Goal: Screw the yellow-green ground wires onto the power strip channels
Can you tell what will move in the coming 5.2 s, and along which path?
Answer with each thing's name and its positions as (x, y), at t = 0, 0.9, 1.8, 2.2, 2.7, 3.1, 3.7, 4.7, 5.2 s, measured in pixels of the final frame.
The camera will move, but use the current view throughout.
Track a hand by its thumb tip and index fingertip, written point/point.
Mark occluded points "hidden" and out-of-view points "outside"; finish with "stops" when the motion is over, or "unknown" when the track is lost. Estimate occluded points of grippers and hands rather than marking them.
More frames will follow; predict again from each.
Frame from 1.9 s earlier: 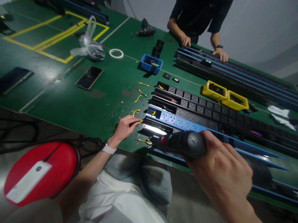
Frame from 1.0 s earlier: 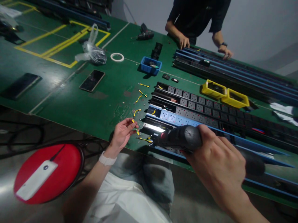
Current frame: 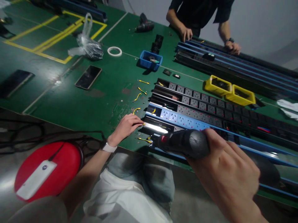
black cordless drill: (190, 143) (190, 143) (190, 142) (190, 142) (190, 143) (190, 142) (190, 142) (188, 150) (280, 175)
left hand: (142, 125)/(144, 123) (142, 124)/(144, 122) (142, 125)/(143, 122) (142, 125)/(144, 122) (142, 125)/(144, 123) (141, 125)/(143, 122) (141, 125)/(144, 122) (139, 118)/(139, 117) (135, 139)/(135, 133)
right hand: (200, 142)/(199, 132) (200, 140)/(198, 131) (201, 140)/(199, 129) (199, 140)/(199, 129) (199, 141)/(199, 130) (198, 140)/(198, 130) (201, 141)/(199, 130) (198, 151)/(203, 141) (238, 176)/outside

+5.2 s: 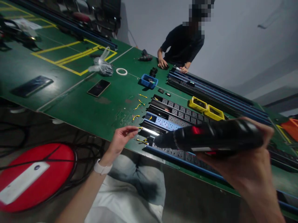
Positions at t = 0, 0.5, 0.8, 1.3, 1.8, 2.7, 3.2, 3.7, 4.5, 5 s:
black cordless drill: (212, 138) (222, 163) (211, 161) (209, 161) (199, 154) hidden hidden (186, 130) (178, 125) (176, 124)
left hand: (139, 132)/(138, 129) (144, 153)/(141, 147) (144, 153)/(145, 149) (147, 154)/(145, 151) (141, 143)/(142, 144) (144, 129)/(144, 133) (144, 143)/(140, 116) (139, 128)/(141, 124) stops
right hand: (197, 142)/(233, 119) (202, 166)/(220, 161) (195, 167)/(209, 154) (194, 166)/(205, 157) (187, 159)/(197, 149) unknown

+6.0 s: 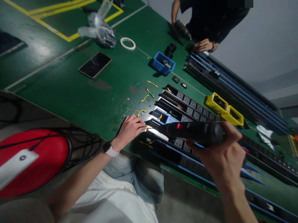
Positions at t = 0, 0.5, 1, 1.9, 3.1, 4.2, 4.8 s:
black cordless drill: (193, 132) (180, 116) (177, 114) (178, 119) (181, 122) (184, 122) (187, 121)
right hand: (191, 138)/(215, 123) (190, 123)/(189, 101) (191, 125)/(192, 99) (197, 127)/(193, 103) (199, 132)/(195, 108) (194, 134)/(201, 110) (190, 133)/(200, 112)

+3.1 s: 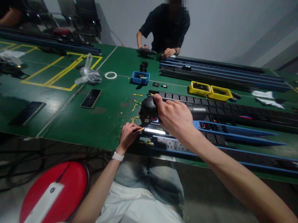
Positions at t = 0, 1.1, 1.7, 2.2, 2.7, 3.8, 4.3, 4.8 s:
black cordless drill: (150, 109) (154, 109) (156, 107) (152, 109) (151, 110) (150, 108) stops

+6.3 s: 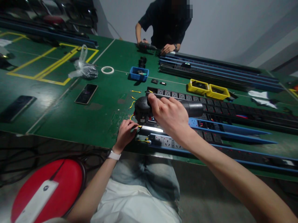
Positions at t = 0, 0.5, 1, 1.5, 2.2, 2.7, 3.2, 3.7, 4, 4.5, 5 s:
black cordless drill: (143, 108) (145, 107) (143, 107) (142, 108) (147, 107) (144, 108) (146, 106) (148, 106) (144, 113) (152, 105) (148, 109)
right hand: (157, 106)/(150, 96) (158, 105)/(151, 95) (158, 106)/(150, 95) (157, 105)/(149, 96) (160, 103)/(154, 95) (157, 105)/(150, 96) (156, 103)/(150, 93) (160, 105)/(154, 94) (154, 106)/(147, 99) (159, 107)/(156, 92) (158, 105)/(153, 95)

